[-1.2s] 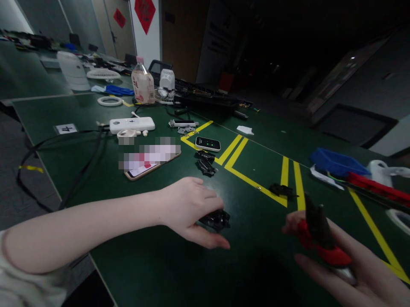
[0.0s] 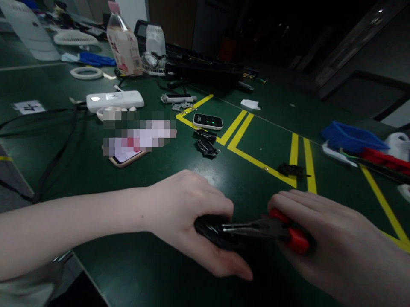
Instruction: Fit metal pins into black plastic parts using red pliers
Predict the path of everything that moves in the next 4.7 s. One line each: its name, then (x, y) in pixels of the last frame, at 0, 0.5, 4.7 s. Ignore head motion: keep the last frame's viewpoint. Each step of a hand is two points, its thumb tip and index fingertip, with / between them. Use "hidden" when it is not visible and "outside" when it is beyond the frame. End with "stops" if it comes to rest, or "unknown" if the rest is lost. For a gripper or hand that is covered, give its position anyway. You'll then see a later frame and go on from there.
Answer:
black plastic part: (219, 232) (214, 228) (241, 209)
left hand: (238, 276)/(212, 229) (230, 248)/(207, 230) (253, 197)/(251, 208)

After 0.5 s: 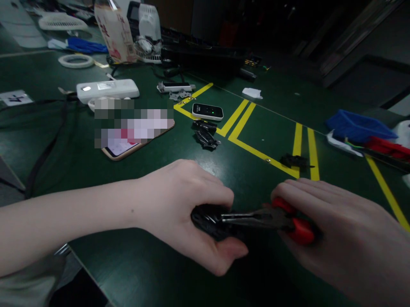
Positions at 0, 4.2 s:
black plastic part: (215, 222) (243, 202)
left hand: (232, 242)/(207, 224) (257, 189)/(254, 200)

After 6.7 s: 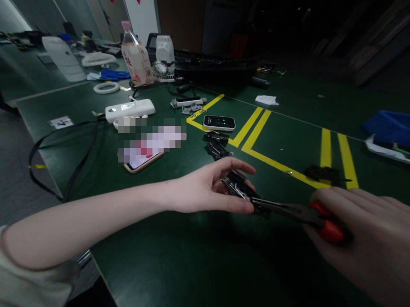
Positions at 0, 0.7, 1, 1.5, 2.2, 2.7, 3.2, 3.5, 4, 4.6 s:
red-handled needle-nose pliers: (311, 217) (272, 220) (270, 217) (270, 217) (270, 222) (272, 218) (271, 218) (272, 217) (320, 263) outside
black plastic part: (243, 192) (229, 216) (229, 213) (229, 214) (228, 221) (230, 214) (229, 214) (229, 221) (234, 216) (244, 233)
left hand: (254, 211)/(258, 175) (252, 250)/(233, 213) (249, 240)/(229, 210) (247, 238)/(227, 209) (240, 234)/(226, 215) (246, 241)/(232, 208) (248, 240)/(231, 213) (248, 240)/(231, 219) (253, 242)/(250, 222) (265, 263)/(279, 238)
right hand: (309, 218)/(319, 221) (270, 219)/(278, 222) (265, 219)/(274, 220) (260, 220)/(273, 219) (260, 221)/(274, 222) (262, 218)/(275, 221) (262, 217)/(277, 219) (266, 216)/(280, 216) (295, 251)/(308, 271) (367, 275)/(352, 260)

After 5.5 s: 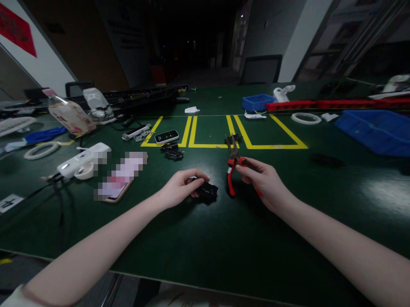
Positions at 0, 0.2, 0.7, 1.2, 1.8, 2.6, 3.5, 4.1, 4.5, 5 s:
red-handled needle-nose pliers: (237, 164) (241, 162) (234, 173) (248, 165) (252, 163) (236, 179) (232, 185) stops
left hand: (205, 179)/(209, 180) (204, 180)/(210, 178) (201, 185)/(207, 182) (205, 188)/(207, 183) (206, 187)/(211, 180) (209, 206)/(216, 180) (209, 200)/(208, 189) stops
right hand: (235, 165)/(233, 159) (240, 159)/(236, 155) (241, 163)/(228, 161) (253, 152)/(238, 152) (243, 169)/(235, 151) (238, 179)/(231, 168) (234, 187)/(228, 180) (234, 188)/(231, 184) (231, 188)/(231, 183) (236, 185)/(233, 180)

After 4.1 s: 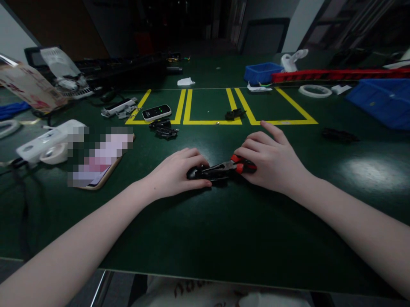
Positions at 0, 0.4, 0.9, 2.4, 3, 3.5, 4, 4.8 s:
left hand: (210, 183)/(209, 170) (209, 183)/(210, 171) (211, 184)/(210, 171) (210, 184)/(209, 171) (209, 188)/(208, 171) (205, 187)/(206, 172) (204, 187)/(207, 170) (202, 186)/(206, 170)
right hand: (238, 168)/(234, 164) (235, 168)/(235, 163) (240, 165)/(236, 160) (241, 171)/(238, 166) (240, 172)/(238, 167) (241, 171)/(238, 167) (243, 171)/(240, 167) (245, 171)/(243, 167)

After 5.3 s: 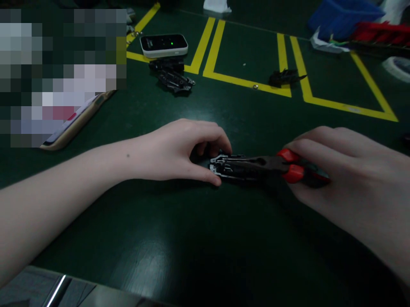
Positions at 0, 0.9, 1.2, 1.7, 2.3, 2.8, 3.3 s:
red-handled needle-nose pliers: (279, 166) (283, 165) (287, 160) (290, 158) (285, 159) stops
black plastic part: (231, 168) (231, 166) (233, 168) (232, 168) (233, 173) (235, 178) (235, 179)
left hand: (218, 180)/(230, 156) (236, 171)/(239, 163) (220, 154)/(227, 150) (214, 164)/(230, 167) (219, 171)/(218, 177) (223, 173)/(227, 177) (222, 176)/(222, 181)
right hand: (294, 171)/(287, 164) (286, 172)/(282, 168) (285, 168)/(284, 162) (286, 166)/(290, 152) (288, 170)/(288, 154) stops

